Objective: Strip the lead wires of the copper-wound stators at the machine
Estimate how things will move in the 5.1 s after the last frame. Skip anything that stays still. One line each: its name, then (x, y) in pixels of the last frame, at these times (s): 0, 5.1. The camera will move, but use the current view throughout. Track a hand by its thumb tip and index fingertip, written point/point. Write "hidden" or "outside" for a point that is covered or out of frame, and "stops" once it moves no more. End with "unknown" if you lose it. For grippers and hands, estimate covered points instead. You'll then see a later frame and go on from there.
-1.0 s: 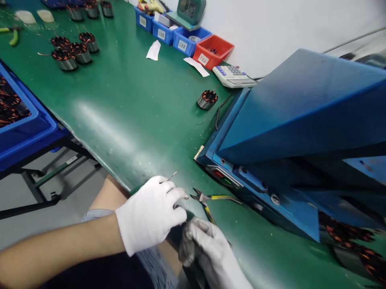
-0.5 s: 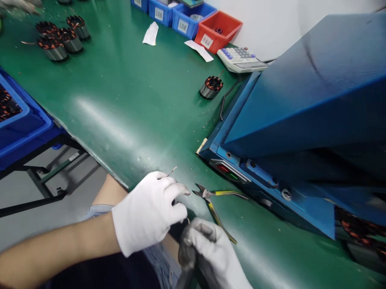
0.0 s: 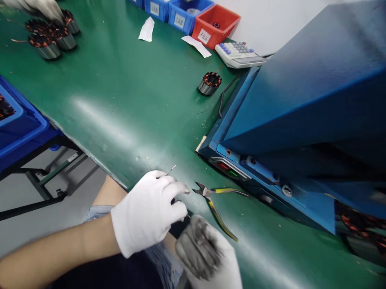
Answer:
left hand: (175, 206)/(176, 211) (183, 201)/(186, 206)

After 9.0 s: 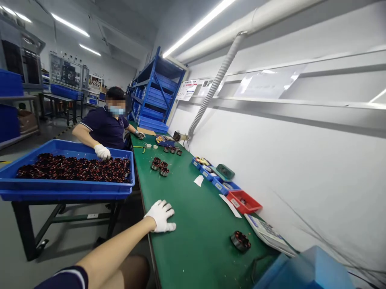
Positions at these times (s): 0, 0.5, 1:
left hand: (173, 223)/(174, 212) (193, 277)/(191, 248) unknown

